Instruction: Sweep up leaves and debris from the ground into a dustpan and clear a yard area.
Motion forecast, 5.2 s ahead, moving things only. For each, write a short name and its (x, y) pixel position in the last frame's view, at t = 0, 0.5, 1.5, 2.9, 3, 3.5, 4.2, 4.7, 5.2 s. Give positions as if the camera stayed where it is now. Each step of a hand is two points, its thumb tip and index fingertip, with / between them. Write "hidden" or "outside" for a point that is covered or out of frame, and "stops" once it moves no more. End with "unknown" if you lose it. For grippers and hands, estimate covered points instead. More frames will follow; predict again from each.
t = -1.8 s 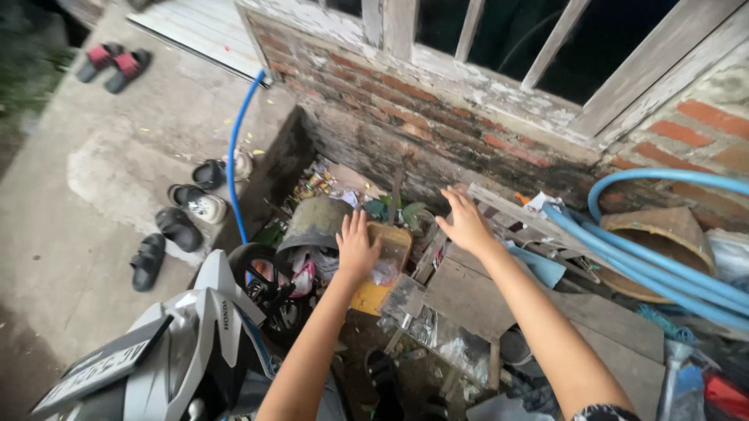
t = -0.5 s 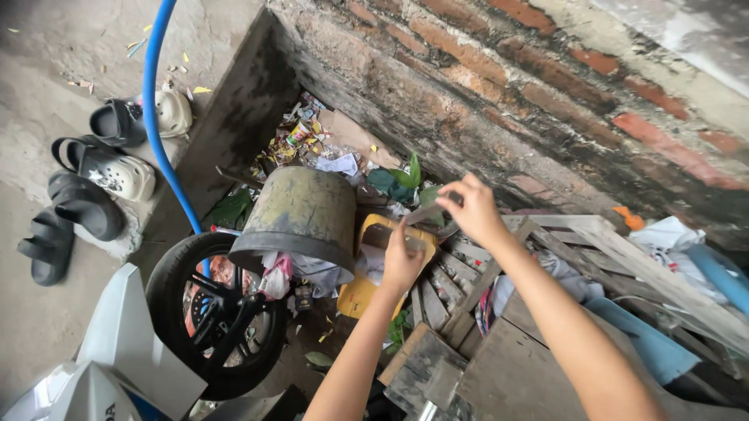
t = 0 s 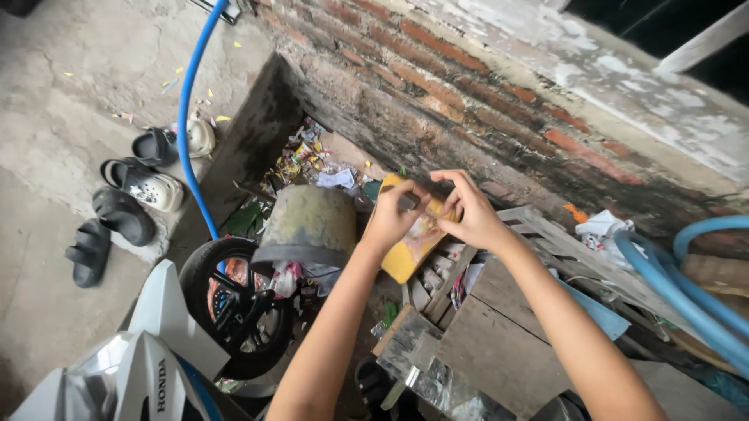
yellow dustpan with wooden handle: (414, 229) (407, 182) outside outside outside outside hidden hidden hidden
left hand: (427, 202)/(423, 196) (379, 250)/(363, 251) (457, 279)/(459, 206) unknown
right hand: (438, 221)/(433, 176) (385, 199)/(383, 189) outside unknown

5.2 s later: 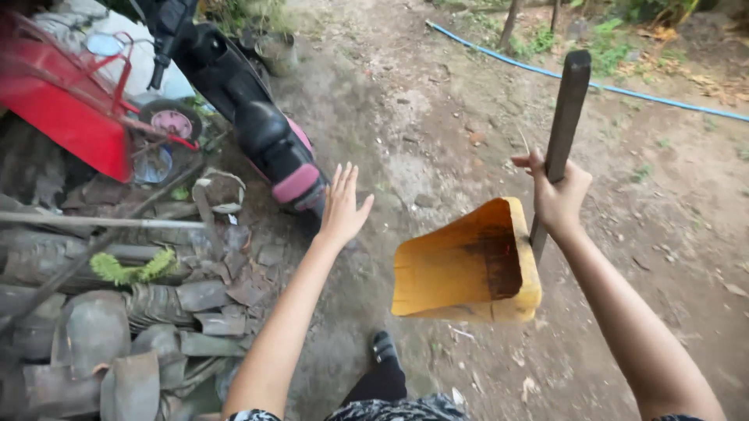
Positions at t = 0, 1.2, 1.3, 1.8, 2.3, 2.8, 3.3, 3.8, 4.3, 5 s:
yellow dustpan with wooden handle: (470, 263) (407, 21) (402, 12) outside outside outside outside outside outside outside
left hand: (372, 198)/(353, 165) (352, 22)/(338, 4) (348, 18)/(334, 1) outside outside outside outside outside outside outside
right hand: (532, 149)/(523, 157) outside outside outside outside outside outside outside outside outside

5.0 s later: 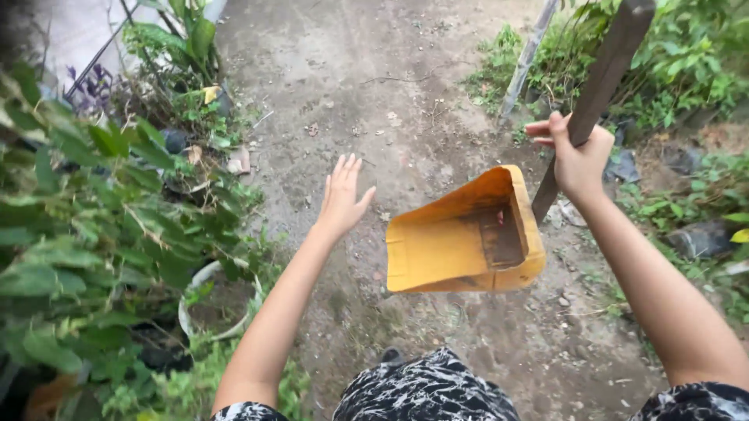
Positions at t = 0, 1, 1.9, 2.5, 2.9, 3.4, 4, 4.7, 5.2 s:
yellow dustpan with wooden handle: (468, 236) (465, 19) outside outside outside outside outside outside outside
left hand: (373, 191)/(358, 160) (413, 17)/outside outside outside outside outside outside outside outside
right hand: (555, 111)/(544, 133) outside outside outside outside outside outside outside outside

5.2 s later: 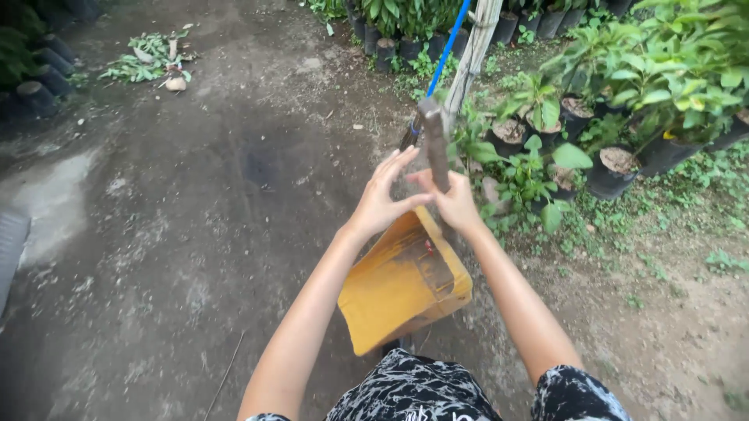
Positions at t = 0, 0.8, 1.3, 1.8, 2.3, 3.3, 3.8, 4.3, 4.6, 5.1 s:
yellow dustpan with wooden handle: (407, 281) (394, 110) (365, 66) (367, 52) (365, 53) (239, 32) (198, 3) outside outside outside
blue-handled broom: (444, 61) (444, 61) (444, 61) (444, 61) (462, 84) (305, 35) outside outside outside outside
left hand: (428, 200)/(415, 151) (389, 54)/(384, 49) (363, 37)/(360, 43) (356, 31)/(355, 36) (350, 38)/(346, 44) (208, 13)/(208, 20) outside outside outside outside
right hand: (422, 177)/(413, 178) (372, 89)/(375, 79) (369, 55)/(379, 44) (450, 43)/(462, 50) (444, 53)/(448, 55) (279, 10)/(285, 17) outside outside outside outside

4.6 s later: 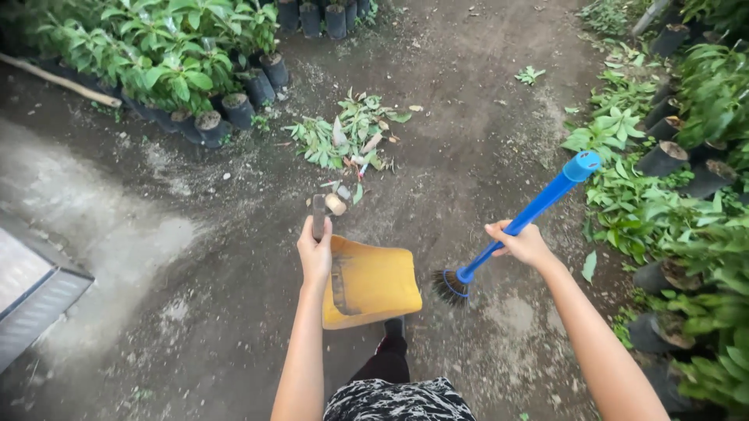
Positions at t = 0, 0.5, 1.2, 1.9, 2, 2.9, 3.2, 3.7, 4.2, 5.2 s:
yellow dustpan with wooden handle: (369, 283) (381, 163) (397, 103) (376, 79) (371, 82) (387, 89) (382, 97) (386, 101) (394, 102) (394, 107)
blue-handled broom: (514, 228) (506, 104) (489, 39) (433, 29) (422, 30) (412, 71) (423, 68) (422, 45) (446, 35) (443, 56)
clump of green leaves and debris: (360, 129) (360, 129) (360, 129) (360, 129) (360, 129) (357, 135) (360, 136) (363, 129) (372, 135) (372, 140)
left hand: (328, 220)/(327, 224) (344, 124)/(344, 131) (361, 80)/(357, 85) (362, 80)/(357, 86) (364, 86)/(360, 91) (389, 99)/(388, 101) (388, 106)/(385, 107) (389, 111)/(385, 113) (397, 110)/(395, 111) (393, 113)/(389, 113)
right hand: (487, 227)/(489, 236) (484, 104)/(487, 118) (478, 44)/(474, 50) (427, 26)/(423, 30) (416, 28)/(413, 32) (423, 74)/(415, 71) (436, 65)/(423, 67) (423, 46)/(413, 49) (447, 36)/(435, 39) (439, 59)/(439, 62)

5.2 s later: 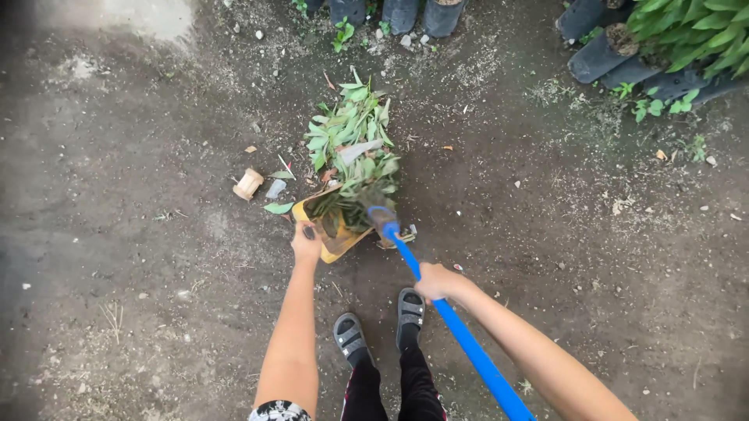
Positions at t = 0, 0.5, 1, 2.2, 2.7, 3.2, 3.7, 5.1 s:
yellow dustpan with wooden handle: (334, 226) (326, 219) (311, 219) (314, 235) (322, 243) (332, 233) (325, 235) (328, 242)
blue-handled broom: (433, 292) (518, 245) (463, 254) (447, 285) (520, 298) (479, 302) (505, 331) (475, 223)
clump of green leaves and debris: (355, 201) (359, 199) (343, 210) (327, 233) (331, 235) (339, 230) (332, 232) (329, 240)
left hand: (316, 230)/(311, 222) (297, 215)/(294, 212) (296, 223)/(289, 218) (290, 257)/(288, 245) (299, 253)/(296, 243) (304, 245)/(302, 235) (297, 242)/(295, 234) (301, 252)/(292, 247)
right hand: (423, 286)/(425, 286) (507, 250)/(495, 231) (446, 249)/(444, 235) (432, 277)/(437, 286) (500, 286)/(504, 290) (457, 296)/(464, 297) (493, 330)/(493, 327) (458, 215)/(461, 216)

